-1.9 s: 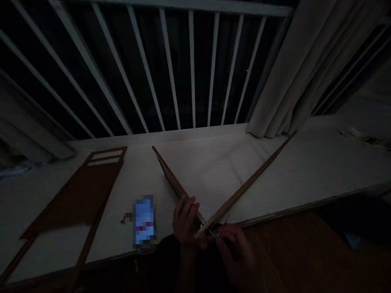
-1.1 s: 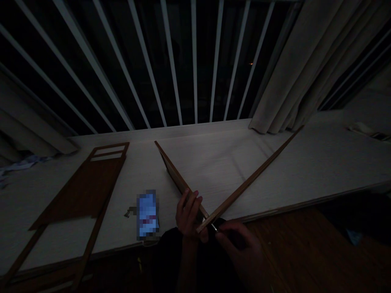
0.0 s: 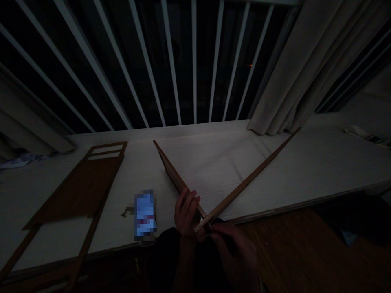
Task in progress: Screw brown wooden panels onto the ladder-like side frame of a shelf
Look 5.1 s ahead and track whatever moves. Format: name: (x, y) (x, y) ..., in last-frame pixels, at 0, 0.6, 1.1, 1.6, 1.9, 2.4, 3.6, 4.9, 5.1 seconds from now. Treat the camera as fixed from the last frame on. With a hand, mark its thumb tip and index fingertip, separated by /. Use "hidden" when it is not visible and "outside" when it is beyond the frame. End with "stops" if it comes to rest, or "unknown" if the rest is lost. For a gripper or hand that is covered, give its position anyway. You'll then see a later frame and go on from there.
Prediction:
small metal hex key: (211, 229) (214, 227) (212, 226) (215, 227) (213, 228) (212, 227) (209, 226) (221, 238) (220, 242)
brown wooden shelf panel: (174, 175) (175, 174) (174, 174) (174, 174) (174, 174) (174, 174) (174, 174) (185, 187) (184, 189)
ladder-like wooden side frame: (249, 180) (249, 180) (248, 180) (248, 180) (247, 179) (248, 180) (248, 179) (283, 183) (284, 185)
left hand: (204, 233)/(200, 199) (204, 231)/(201, 198) (204, 232)/(201, 198) (204, 231)/(201, 198) (203, 233)/(200, 198) (203, 233)/(201, 198) (201, 232)/(199, 195) (209, 241)/(197, 206) (209, 243)/(198, 209)
right hand: (216, 236)/(213, 230) (217, 229)/(216, 234) (220, 237)/(213, 233) (221, 234)/(215, 225) (220, 232)/(219, 226) (216, 232)/(218, 225) (210, 236)/(209, 236) (227, 242)/(231, 227) (227, 248)/(223, 241)

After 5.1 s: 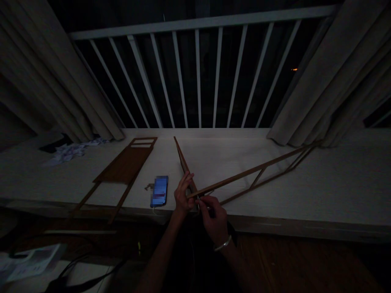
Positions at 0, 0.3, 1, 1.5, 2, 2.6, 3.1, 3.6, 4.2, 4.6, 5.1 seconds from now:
small metal hex key: (199, 200) (199, 203) (195, 201) (194, 197) (191, 200) (191, 206) (190, 206) (192, 204) (191, 203) (194, 204) (194, 206)
brown wooden shelf panel: (185, 165) (183, 167) (175, 166) (172, 161) (169, 165) (172, 169) (173, 168) (174, 168) (174, 167) (174, 169) (173, 171)
ladder-like wooden side frame: (258, 176) (262, 178) (243, 176) (231, 168) (237, 176) (247, 183) (249, 181) (246, 182) (246, 181) (249, 184) (250, 186)
left hand: (193, 201)/(192, 181) (193, 204)/(192, 182) (188, 201)/(188, 182) (186, 199)/(186, 179) (185, 199)/(187, 181) (189, 205)/(190, 186) stops
right hand: (203, 205)/(201, 201) (202, 207)/(202, 202) (198, 204)/(199, 201) (194, 202)/(195, 201) (192, 205)/(193, 205) (192, 213)/(190, 210) (192, 217)/(186, 209) (192, 216)/(187, 207) (191, 207)/(191, 206) (198, 206)/(206, 202) (199, 211)/(201, 199)

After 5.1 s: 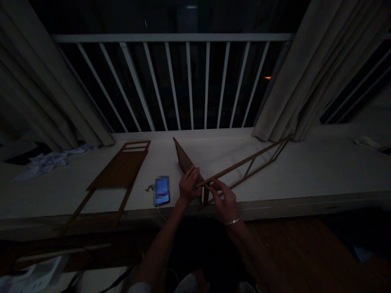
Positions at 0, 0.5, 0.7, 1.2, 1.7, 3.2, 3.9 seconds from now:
right hand: (213, 191)/(213, 181) (213, 190)/(214, 185) (212, 190)/(213, 187) (213, 189)/(213, 188) (212, 190)/(213, 188) (212, 191)/(210, 190) (212, 193)/(209, 194)

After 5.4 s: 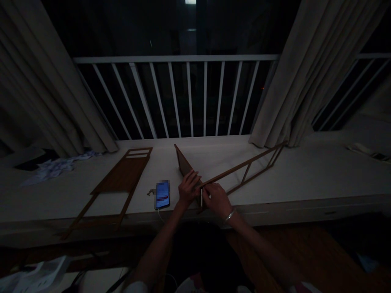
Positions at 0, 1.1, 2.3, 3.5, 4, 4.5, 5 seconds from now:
small metal hex key: (202, 193) (202, 192) (205, 195) (207, 217) (205, 213) stops
right hand: (205, 191)/(205, 195) (206, 190)/(204, 193) (208, 191)/(208, 195) (210, 217)/(207, 219) (207, 214)/(203, 215) stops

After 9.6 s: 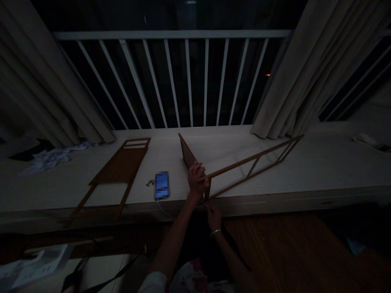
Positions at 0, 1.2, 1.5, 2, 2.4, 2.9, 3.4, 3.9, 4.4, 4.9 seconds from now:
small metal hex key: (206, 204) (205, 205) (205, 205) (205, 205) (206, 205) (204, 212) (209, 214) (210, 215) (208, 184) (205, 187)
right hand: (208, 206)/(205, 207) (206, 203)/(203, 207) (206, 203)/(203, 207) (205, 204)/(202, 206) (206, 202)/(203, 203) (205, 211)/(203, 214) (211, 219)/(208, 223) (215, 221)/(212, 225) (211, 184)/(207, 184) (209, 182)/(204, 186)

